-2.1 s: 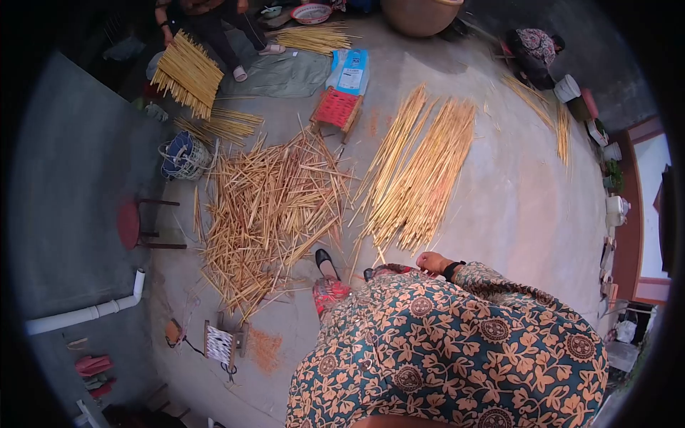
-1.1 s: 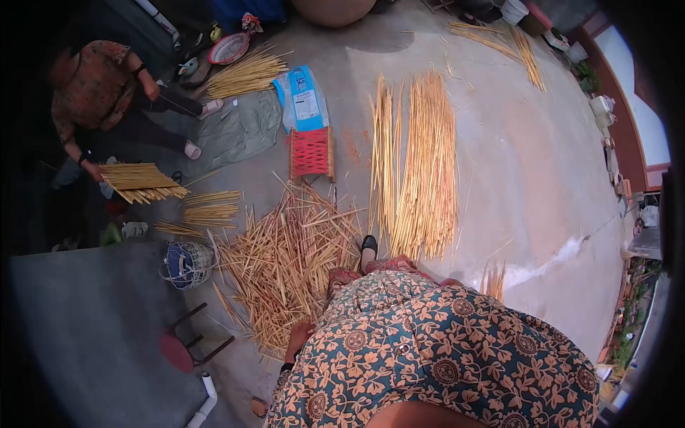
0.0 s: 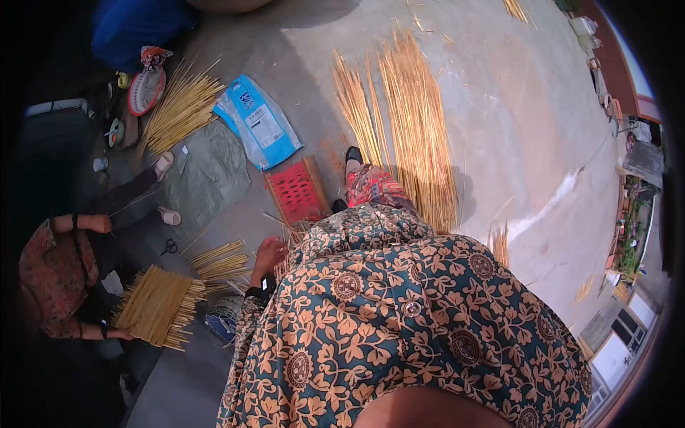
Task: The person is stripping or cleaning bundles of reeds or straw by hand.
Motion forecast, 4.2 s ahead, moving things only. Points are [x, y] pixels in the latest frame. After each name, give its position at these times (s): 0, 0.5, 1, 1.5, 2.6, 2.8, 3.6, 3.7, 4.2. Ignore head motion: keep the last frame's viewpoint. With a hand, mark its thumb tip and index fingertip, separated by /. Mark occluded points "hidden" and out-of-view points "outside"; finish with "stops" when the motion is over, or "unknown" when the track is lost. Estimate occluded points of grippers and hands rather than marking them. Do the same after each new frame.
bundle of reeds with seed heads: [362, 123] [362, 123] [362, 123] [376, 157] [361, 149] [362, 154] [390, 176] [389, 176] [387, 181]
left hand: [281, 239]/[281, 237] [322, 108]/[323, 111] [391, 111]/[391, 117] [403, 112]/[404, 119] [400, 113]/[402, 119] [399, 114]/[401, 120] [402, 81]/[400, 88] [396, 73]/[391, 80] [425, 105]/[416, 108]
right hand: [430, 225]/[429, 229] [437, 139]/[436, 142] [404, 123]/[408, 124] [391, 133]/[401, 132] [386, 134]/[390, 134] [386, 133]/[389, 134] [449, 154]/[449, 157] [458, 165]/[457, 167] [476, 188]/[477, 188]

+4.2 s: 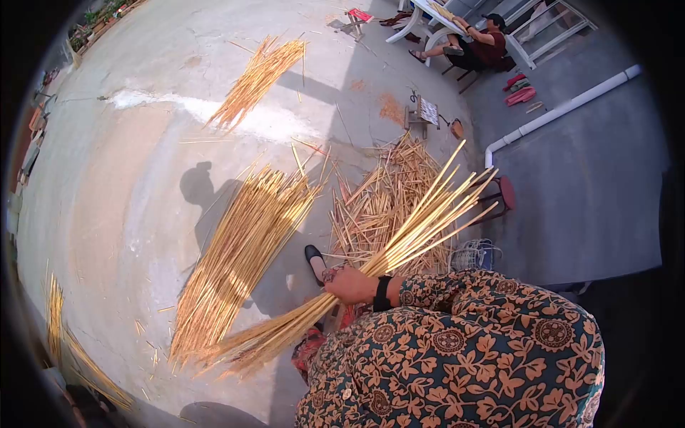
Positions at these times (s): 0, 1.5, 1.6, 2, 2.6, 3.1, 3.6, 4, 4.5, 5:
bundle of reeds with seed heads: [332, 297] [360, 148] [370, 151] [395, 125] [414, 67] [422, 46] [420, 55] [416, 42] [402, 52] [399, 40]
left hand: [299, 369]/[302, 367] [240, 177]/[243, 176] [256, 143]/[257, 146] [307, 101]/[305, 105] [366, 40]/[365, 44] [416, 86]/[414, 88] [456, 133]/[454, 137] [458, 125]/[457, 129] [475, 120]/[474, 124] [459, 117]/[458, 122]
right hand: [339, 293]/[335, 288] [376, 136]/[383, 137] [383, 137]/[388, 139] [412, 113]/[413, 115] [429, 54]/[429, 57] [437, 53]/[435, 53] [433, 59]/[429, 59] [429, 48]/[426, 47] [415, 53]/[411, 52] [409, 44]/[406, 43]

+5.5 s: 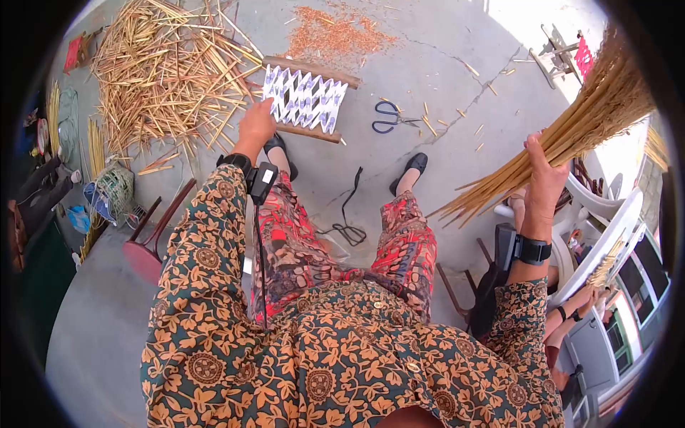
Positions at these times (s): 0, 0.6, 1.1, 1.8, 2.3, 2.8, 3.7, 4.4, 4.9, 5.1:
bundle of reeds with seed heads: [562, 144] [530, 199] [537, 158] [519, 181] [533, 150] [516, 213] [417, 56] [326, 24] [254, 39] [273, 29]
folding stool with white woven seat: [305, 100] [295, 110] [338, 215] hidden hidden hidden hidden hidden hidden hidden
blue-handled scissors: [393, 119] [393, 119] [393, 119] [393, 119] [393, 119] [393, 119] [393, 119] [393, 119] [393, 119] [437, 109]
left hand: [269, 119]/[270, 101] [306, 88]/[302, 72] [356, 224]/[351, 213] [450, 204]/[459, 166] [424, 184]/[431, 145] [421, 168]/[429, 126] [421, 189]/[405, 133] [342, 136]/[302, 114] [310, 132]/[280, 123] [331, 144]/[298, 129]
right hand: [536, 137]/[543, 134] [553, 189]/[559, 185] [514, 152]/[521, 147] [481, 219]/[500, 205] [491, 208]/[518, 199] [564, 356]/[573, 354] [378, 208]/[411, 150] [394, 106]/[396, 107] [401, 101]/[400, 106] [435, 118]/[436, 121]

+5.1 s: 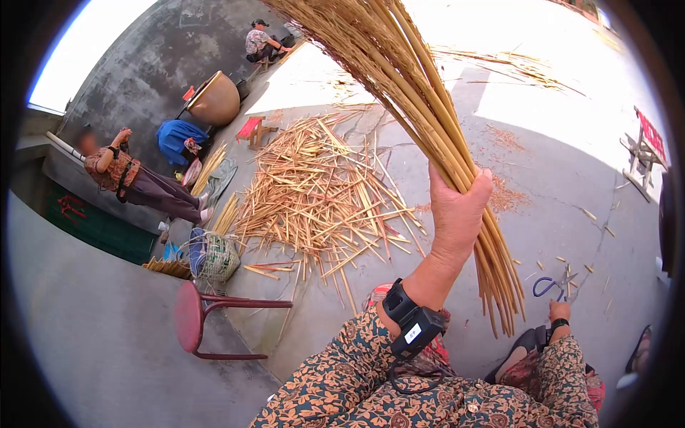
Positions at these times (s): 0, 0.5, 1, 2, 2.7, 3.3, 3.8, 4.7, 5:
bundle of reeds with seed heads: [444, 144] [474, 157] [518, 207] [522, 273] stops
blue-handled scissors: [557, 285] [564, 302] [574, 335] hidden hidden hidden hidden hidden hidden
left hand: [485, 173]/[461, 156] [522, 171]/[488, 147] [560, 271]/[548, 249] outside [381, 369]/[369, 361] [380, 365]/[369, 360] [372, 388]/[362, 386] [376, 416]/[366, 415] [369, 423]/[369, 420]
right hand: [552, 306]/[552, 310] [516, 254]/[536, 199] [573, 245]/[570, 234] outside/[584, 426] [549, 414]/[561, 414] outside [540, 375]/[541, 375] [544, 383]/[545, 384] [538, 379]/[543, 376]

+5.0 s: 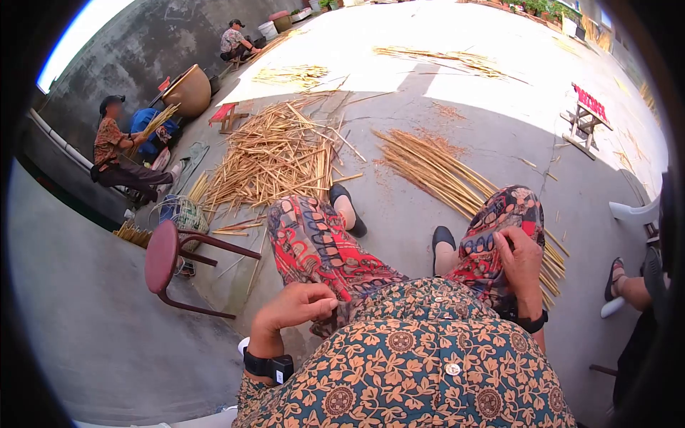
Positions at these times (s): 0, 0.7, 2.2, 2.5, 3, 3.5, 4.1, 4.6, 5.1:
pair of reed stalks: hidden hidden hidden [472, 250] [502, 211] [477, 153] [466, 132] [453, 155] [453, 146]
left hand: [334, 304]/[333, 306] [393, 191]/[392, 187] [432, 218]/[431, 207] [433, 221]/[433, 211] [439, 220]/[439, 210] [471, 135]/[477, 141] [381, 92]/[389, 97] [469, 153]/[477, 159] [456, 141]/[460, 143]
right hand: [500, 237]/[504, 236] [476, 249]/[480, 247] [481, 241]/[481, 232] [476, 254]/[477, 250] [491, 211]/[496, 217] [489, 168]/[483, 167] [526, 171]/[525, 162] [492, 183]/[490, 178] [497, 177]/[492, 179]

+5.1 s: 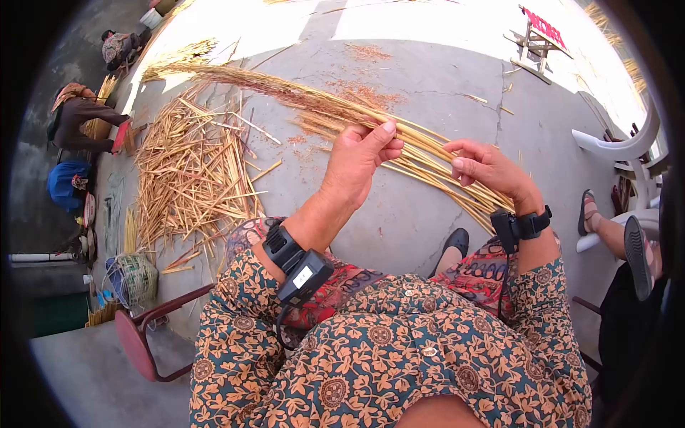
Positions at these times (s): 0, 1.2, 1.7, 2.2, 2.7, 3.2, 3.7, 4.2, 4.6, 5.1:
pair of reed stalks: [385, 128] [425, 129] [400, 125] [396, 129] [428, 130] [432, 133] [426, 132] [444, 132] [445, 134] [439, 137]
left hand: [390, 125]/[395, 124] [414, 135]/[410, 142] [408, 142]/[407, 148] [405, 145]/[402, 153] [414, 162]/[408, 176] [411, 143]/[409, 146] [407, 144]/[406, 149] [402, 145]/[402, 155] [413, 147]/[411, 145] [416, 149]/[415, 151]
right hand: [453, 159]/[444, 157] [433, 141]/[435, 146] [430, 146]/[431, 142] [428, 148]/[431, 142] [440, 137]/[444, 144] [437, 144]/[438, 156] [435, 145]/[439, 157] [439, 143]/[442, 158] [439, 141]/[441, 160] [434, 144]/[437, 162]

